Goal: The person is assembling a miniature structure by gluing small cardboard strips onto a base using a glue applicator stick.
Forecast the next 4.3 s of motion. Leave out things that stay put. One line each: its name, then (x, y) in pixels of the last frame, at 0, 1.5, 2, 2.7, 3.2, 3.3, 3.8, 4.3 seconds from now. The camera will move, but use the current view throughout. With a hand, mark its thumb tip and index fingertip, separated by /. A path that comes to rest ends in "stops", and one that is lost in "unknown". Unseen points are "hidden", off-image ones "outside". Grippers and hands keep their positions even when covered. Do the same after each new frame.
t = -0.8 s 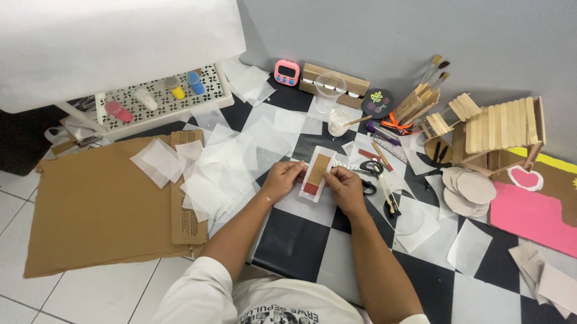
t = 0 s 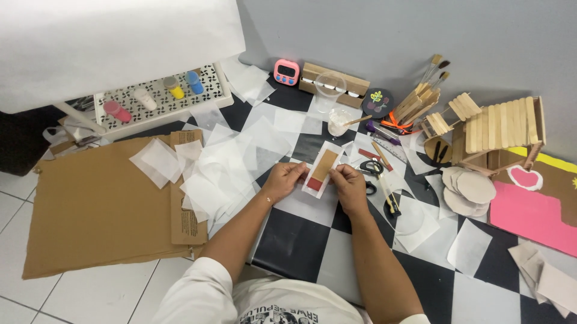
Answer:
white paper piece with brown and red cardboard strip: (322, 170) (330, 161) (331, 161) (330, 161) (338, 157) (337, 157) (329, 160) (324, 161)
left hand: (310, 163)/(314, 175) (314, 175)/(312, 180) (311, 178)/(313, 179) (309, 176)/(311, 174) (308, 175)/(307, 174) (308, 173)/(309, 170) (304, 168)/(302, 167) (306, 168)/(303, 165)
right hand: (331, 169)/(330, 174) (336, 166)/(335, 171) (338, 165)/(339, 169) (336, 165)/(336, 169) (344, 162)/(344, 165) (343, 163)/(345, 166) (335, 167)/(338, 168) (330, 169)/(333, 170)

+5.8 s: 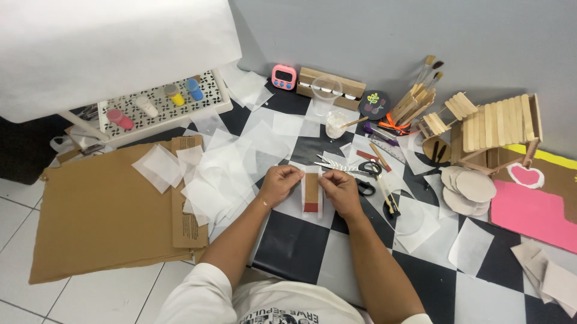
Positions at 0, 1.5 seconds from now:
white paper piece with brown and red cardboard strip: (312, 192) (320, 146)
left hand: (304, 172)/(303, 179) (323, 147)/(324, 154)
right hand: (319, 179)/(319, 178) (333, 171)/(338, 166)

